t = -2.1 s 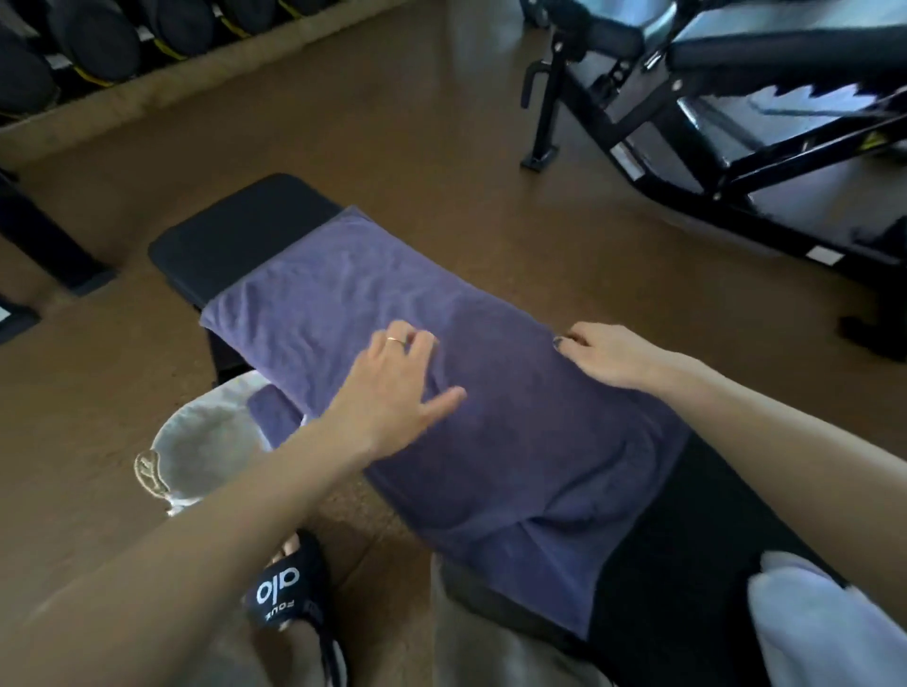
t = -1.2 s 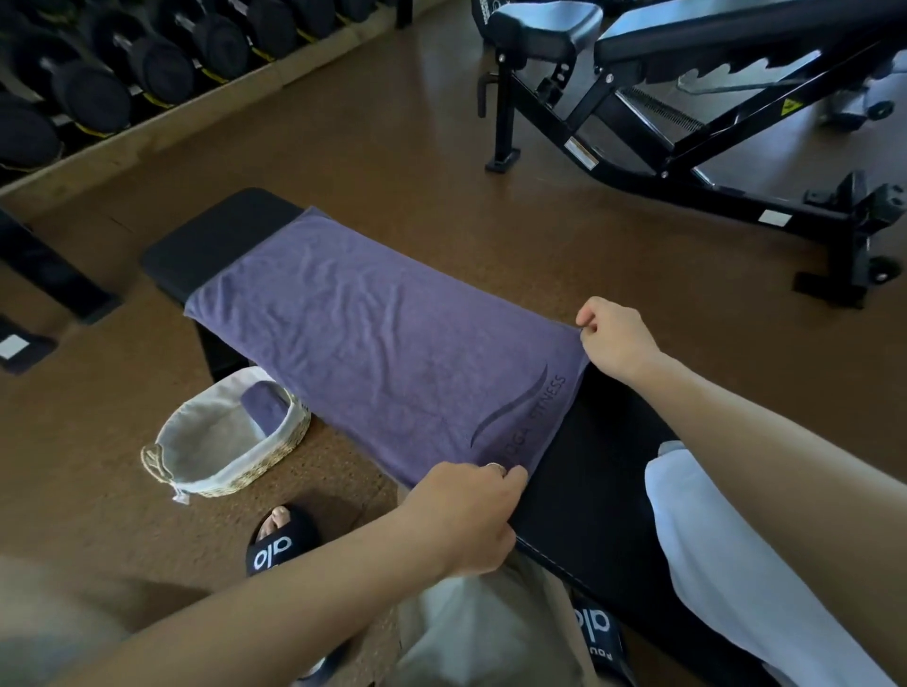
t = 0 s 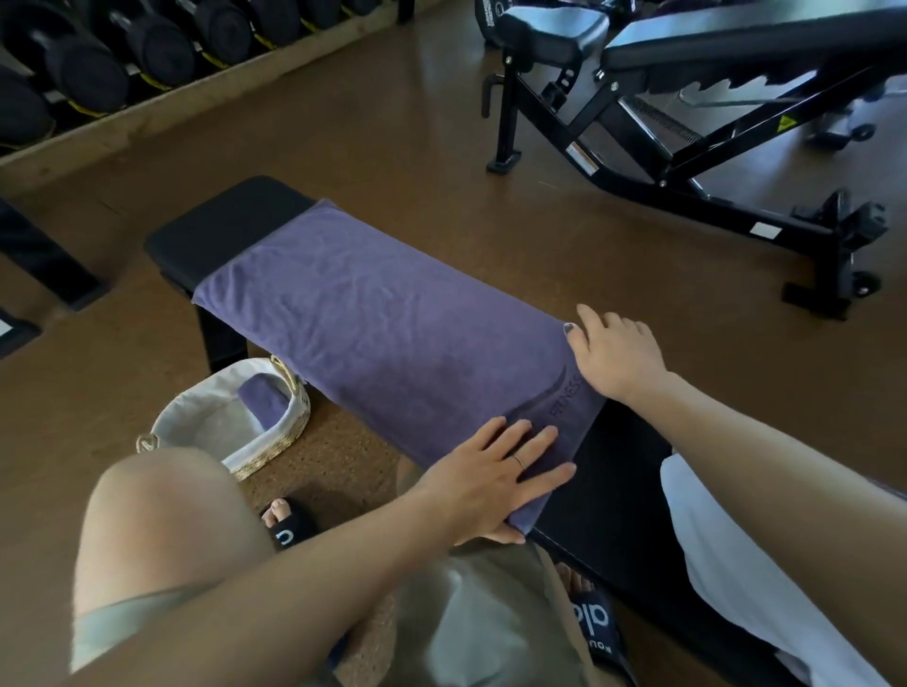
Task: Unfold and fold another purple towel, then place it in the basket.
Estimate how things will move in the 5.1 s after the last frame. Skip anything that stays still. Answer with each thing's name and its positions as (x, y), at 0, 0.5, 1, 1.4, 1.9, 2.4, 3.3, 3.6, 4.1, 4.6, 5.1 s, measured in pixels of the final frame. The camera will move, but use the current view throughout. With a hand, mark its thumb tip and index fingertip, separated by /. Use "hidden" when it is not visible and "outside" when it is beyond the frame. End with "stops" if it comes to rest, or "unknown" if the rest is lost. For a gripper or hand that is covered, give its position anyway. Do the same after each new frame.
purple towel: (404, 347) (420, 358) (405, 364) (403, 349) (392, 353) (395, 341) (485, 337) (479, 369) (483, 395) (484, 398) (458, 370)
left hand: (527, 534)/(568, 458) (392, 344)/(380, 300) (264, 278)/(262, 260) (243, 269)/(248, 259) (190, 271)/(175, 284) (194, 287)/(197, 290) (501, 405)/(482, 406) (531, 502)/(517, 493) (360, 364)/(333, 354) (340, 390)/(330, 383) (294, 339)/(287, 340)
right hand: (571, 323)/(582, 308) (445, 301)/(456, 275) (339, 239)/(343, 221) (308, 214)/(320, 198) (302, 210)/(317, 199) (324, 176)/(322, 179) (578, 245)/(574, 231) (615, 333)/(609, 318) (548, 304)/(553, 279) (469, 260)/(469, 264) (454, 242)/(455, 240)

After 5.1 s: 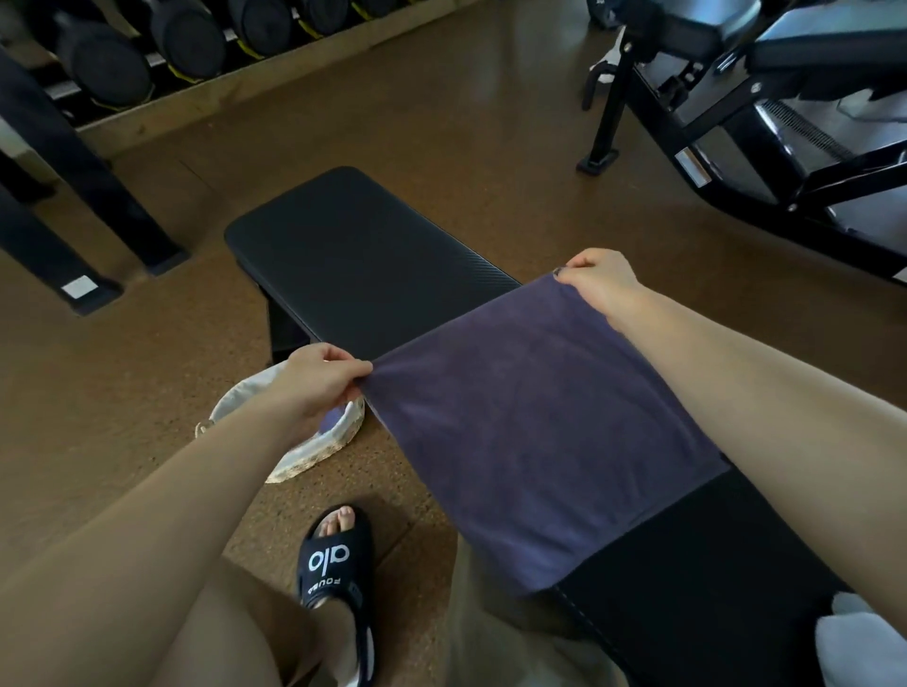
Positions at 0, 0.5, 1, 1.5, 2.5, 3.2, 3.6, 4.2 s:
purple towel: (541, 422) (532, 419) (522, 412) (515, 418) (511, 418) (512, 410) (513, 416) (516, 417)
left hand: (368, 369)/(360, 370) (407, 384)/(377, 397) (453, 466)/(455, 455) (474, 535)/(479, 527) (455, 529)/(463, 532) (475, 541)/(475, 528) (481, 548)/(482, 543) (457, 560)/(458, 558)
right hand: (559, 273)/(559, 270) (581, 309)/(586, 302) (670, 391)/(678, 391) (694, 428)/(702, 432) (679, 455)/(681, 431) (684, 463)/(690, 449) (688, 463)/(690, 447) (703, 457)/(703, 441)

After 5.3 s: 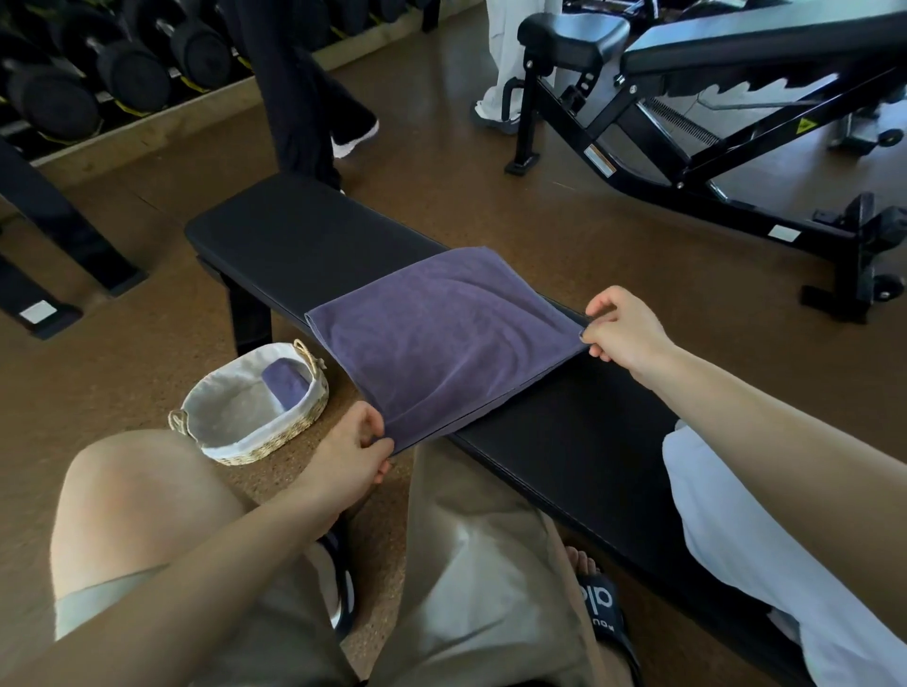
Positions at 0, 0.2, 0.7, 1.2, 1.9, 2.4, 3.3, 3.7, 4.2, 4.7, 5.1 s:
purple towel: (444, 340) (442, 337) (436, 322) (425, 297) (422, 305) (417, 302) (400, 217) (418, 218) (451, 125) (462, 320) (459, 335)
left hand: (386, 443)/(382, 433) (383, 428)/(394, 430) (358, 384)/(361, 386) (293, 290)/(299, 292) (291, 291)/(297, 294) (284, 286)/(296, 289) (234, 162)/(243, 154) (243, 126)/(246, 122) (289, 26)/(296, 32) (322, 355)/(330, 355) (305, 353)/(323, 356)
right hand: (587, 335)/(589, 315) (584, 318)/(581, 308) (570, 314)/(569, 301) (557, 274)/(551, 256) (547, 294)/(553, 295) (547, 270)/(560, 270) (570, 132)/(568, 127) (578, 103)/(572, 106) (617, 5)/(602, 6) (532, 423)/(532, 426) (512, 460)/(511, 462)

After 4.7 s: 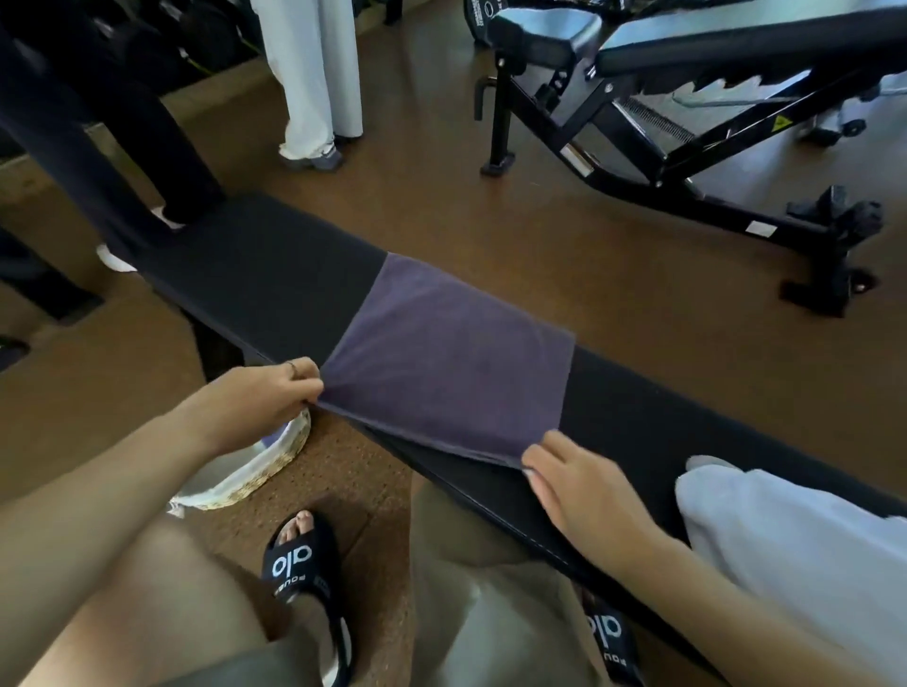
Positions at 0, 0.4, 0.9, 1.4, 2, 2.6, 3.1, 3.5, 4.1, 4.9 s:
purple towel: (453, 361) (451, 377) (450, 377) (440, 381) (444, 377) (467, 378) (464, 395) (454, 387) (441, 379) (436, 385)
left hand: (300, 407)/(309, 408) (281, 406)/(302, 407) (286, 393)/(310, 389) (470, 432)/(460, 371) (513, 547)/(492, 466) (484, 518)/(489, 510) (502, 531)/(486, 532) (474, 487)/(450, 507) (335, 412)/(333, 429) (336, 400)/(330, 418)
right hand: (535, 472)/(536, 476) (516, 513)/(516, 518) (469, 527)/(501, 517) (486, 344)/(492, 311) (563, 327)/(573, 310) (609, 343)/(605, 332) (586, 319)/(576, 306) (559, 292)/(550, 285) (478, 274)/(471, 271) (471, 279)/(471, 280)

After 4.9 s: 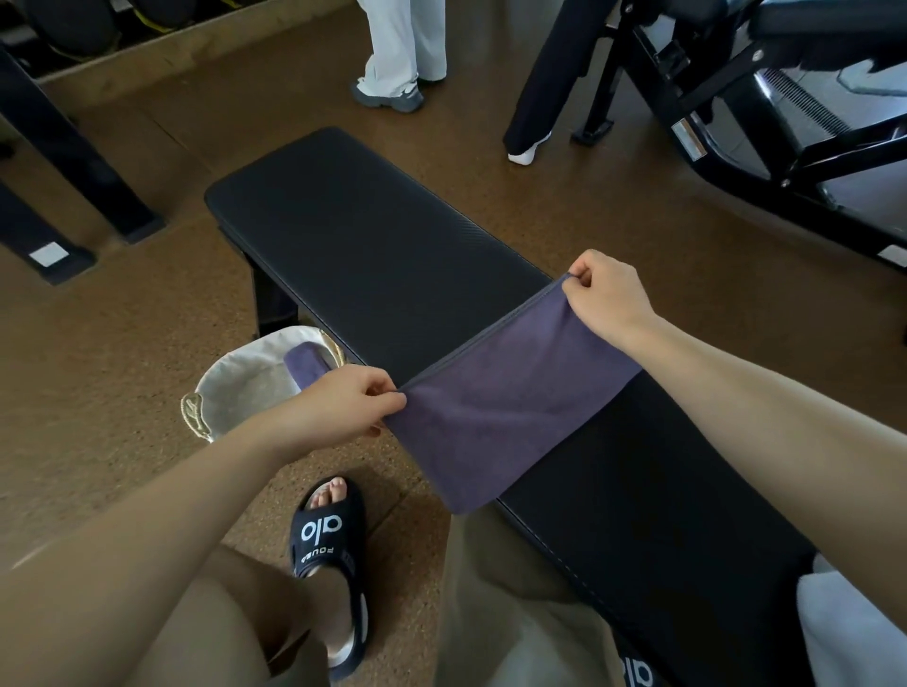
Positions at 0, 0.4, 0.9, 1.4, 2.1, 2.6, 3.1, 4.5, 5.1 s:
left hand: (402, 394)/(393, 412) (404, 389)/(393, 411) (397, 394)/(383, 405) (388, 397)/(382, 396) (469, 340)/(455, 337) (468, 332)/(457, 330) (475, 348)/(488, 323) (520, 398)/(493, 325) (457, 350)/(442, 340)
right hand: (571, 275)/(569, 276) (570, 275)/(570, 273) (569, 273)/(572, 272) (565, 270)/(564, 269) (546, 285)/(535, 285) (546, 289)/(537, 288) (546, 300)/(538, 275) (571, 303)/(593, 277) (575, 285)/(572, 263)

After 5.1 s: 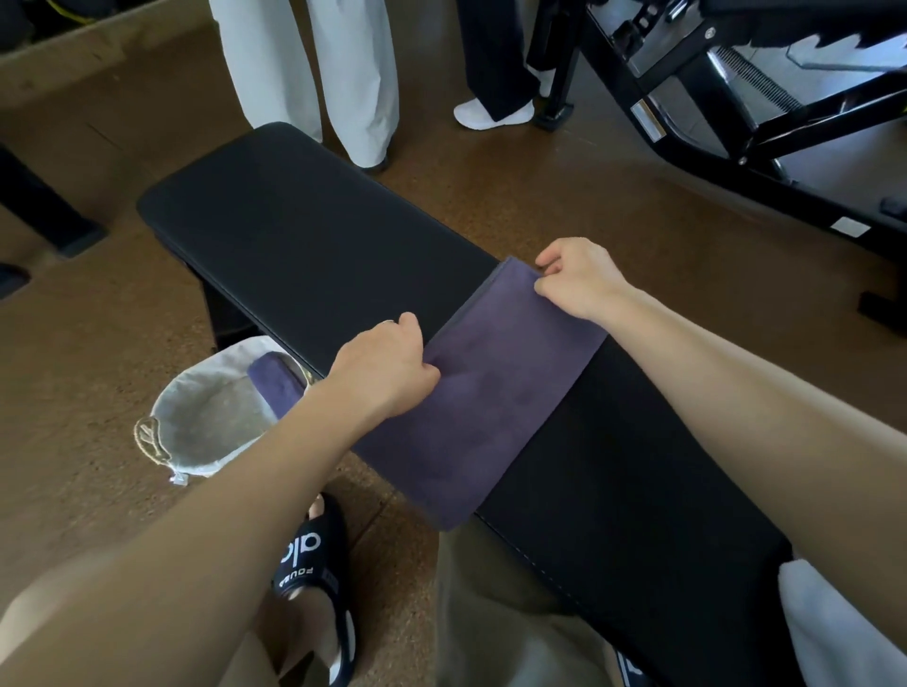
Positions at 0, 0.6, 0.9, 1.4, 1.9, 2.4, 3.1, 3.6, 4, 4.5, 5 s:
purple towel: (479, 385) (437, 341) (427, 333) (425, 336) (427, 338) (417, 335) (432, 338) (423, 322) (422, 325) (419, 323) (419, 311)
left hand: (424, 358)/(408, 349) (380, 371)/(365, 360) (388, 376)/(369, 373) (391, 397)/(372, 390) (427, 387)/(425, 331) (428, 407)/(405, 305) (371, 278)/(346, 231) (444, 429)/(426, 371) (393, 440)/(410, 426) (402, 421)/(394, 421) (424, 412)/(416, 362)
right hand: (543, 280)/(539, 258) (379, 233)/(366, 228) (426, 261)/(433, 218) (489, 381)/(518, 358) (461, 378)/(460, 318) (436, 344)/(444, 291) (421, 266)/(432, 228) (507, 412)/(487, 394) (521, 411)/(497, 403) (529, 410)/(478, 383) (499, 344)/(482, 339)

